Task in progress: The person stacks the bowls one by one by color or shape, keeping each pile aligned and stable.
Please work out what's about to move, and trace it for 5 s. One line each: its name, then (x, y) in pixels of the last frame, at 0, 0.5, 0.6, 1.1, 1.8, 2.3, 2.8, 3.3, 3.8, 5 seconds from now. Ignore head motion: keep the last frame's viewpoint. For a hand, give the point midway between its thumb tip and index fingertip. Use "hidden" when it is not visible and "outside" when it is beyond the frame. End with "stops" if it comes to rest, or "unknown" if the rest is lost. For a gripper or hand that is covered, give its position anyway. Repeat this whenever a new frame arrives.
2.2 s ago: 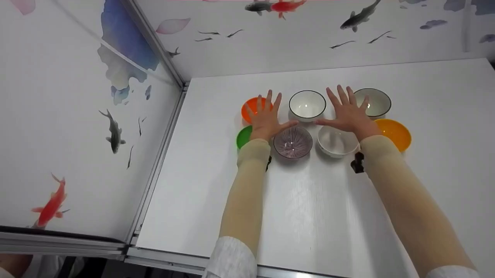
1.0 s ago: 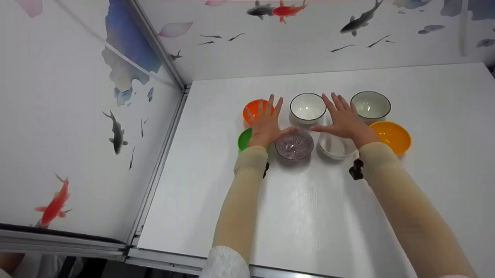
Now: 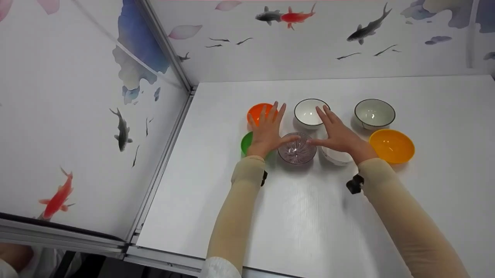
green plastic bowl: (256, 145) (256, 145) (256, 145) (256, 145) (256, 145) (256, 145) (256, 145) (256, 145) (260, 143) (268, 134)
right hand: (315, 126) (313, 131) (312, 132) (308, 136) (303, 142) (302, 148) (305, 150) stops

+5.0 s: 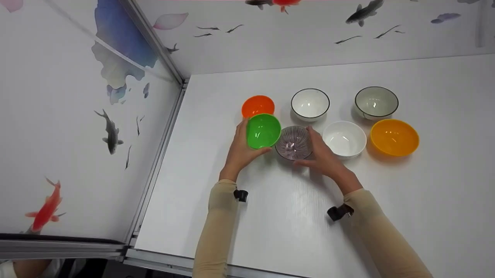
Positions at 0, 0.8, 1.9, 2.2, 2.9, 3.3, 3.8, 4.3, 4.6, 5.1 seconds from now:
green plastic bowl: (263, 131) (284, 130) (296, 141) stops
left hand: (264, 133) (284, 131) (295, 142) (296, 143) (295, 143) (296, 143) (296, 142) (295, 141) (286, 132) (265, 121)

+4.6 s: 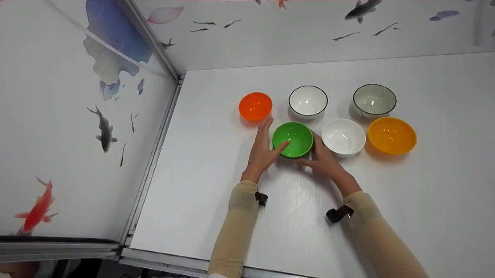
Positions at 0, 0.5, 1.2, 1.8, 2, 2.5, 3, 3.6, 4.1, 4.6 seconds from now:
red-orange plastic bowl: (255, 107) (255, 107) (255, 107) (255, 107) (255, 107) (255, 107) (258, 110) (268, 112) (280, 118) (289, 127)
left hand: (284, 130) (262, 119) (244, 114) (245, 115) (246, 114) (249, 114) (251, 116) (259, 116) (268, 117) (276, 121)

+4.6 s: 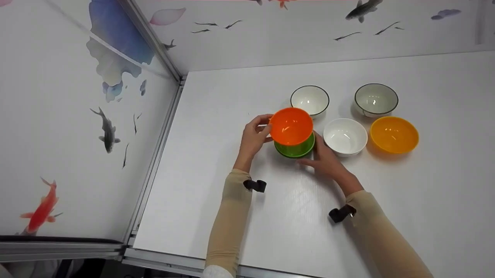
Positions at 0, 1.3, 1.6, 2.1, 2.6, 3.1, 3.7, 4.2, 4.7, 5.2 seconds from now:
red-orange plastic bowl: (291, 127) (295, 137) stops
left hand: (277, 121) (282, 128) (281, 128) (281, 128) (282, 129) (282, 129) (281, 129) (282, 129) (281, 132) (285, 138)

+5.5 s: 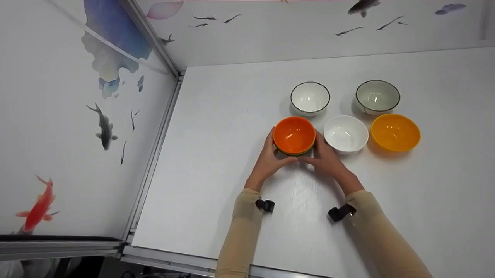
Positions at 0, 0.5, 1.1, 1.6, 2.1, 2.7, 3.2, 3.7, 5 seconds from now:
right hand: (306, 144) (306, 145) (327, 150) (361, 139) (363, 143) (359, 142) (362, 139) (365, 139) (366, 132)

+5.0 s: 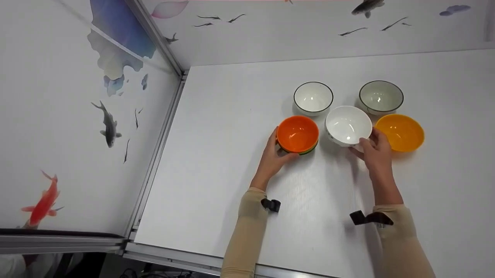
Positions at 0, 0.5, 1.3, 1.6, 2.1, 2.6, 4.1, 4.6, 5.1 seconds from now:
plain white bowl: (348, 126) (345, 121) (329, 118) (317, 120) (302, 120) (297, 125) (298, 131) stops
left hand: (292, 139) (291, 139) (293, 131) (298, 130) (290, 128) (286, 132) (288, 138) stops
right hand: (369, 133) (365, 127) (349, 122) (338, 122) (321, 123) (316, 129) (316, 137) (328, 132) (358, 124)

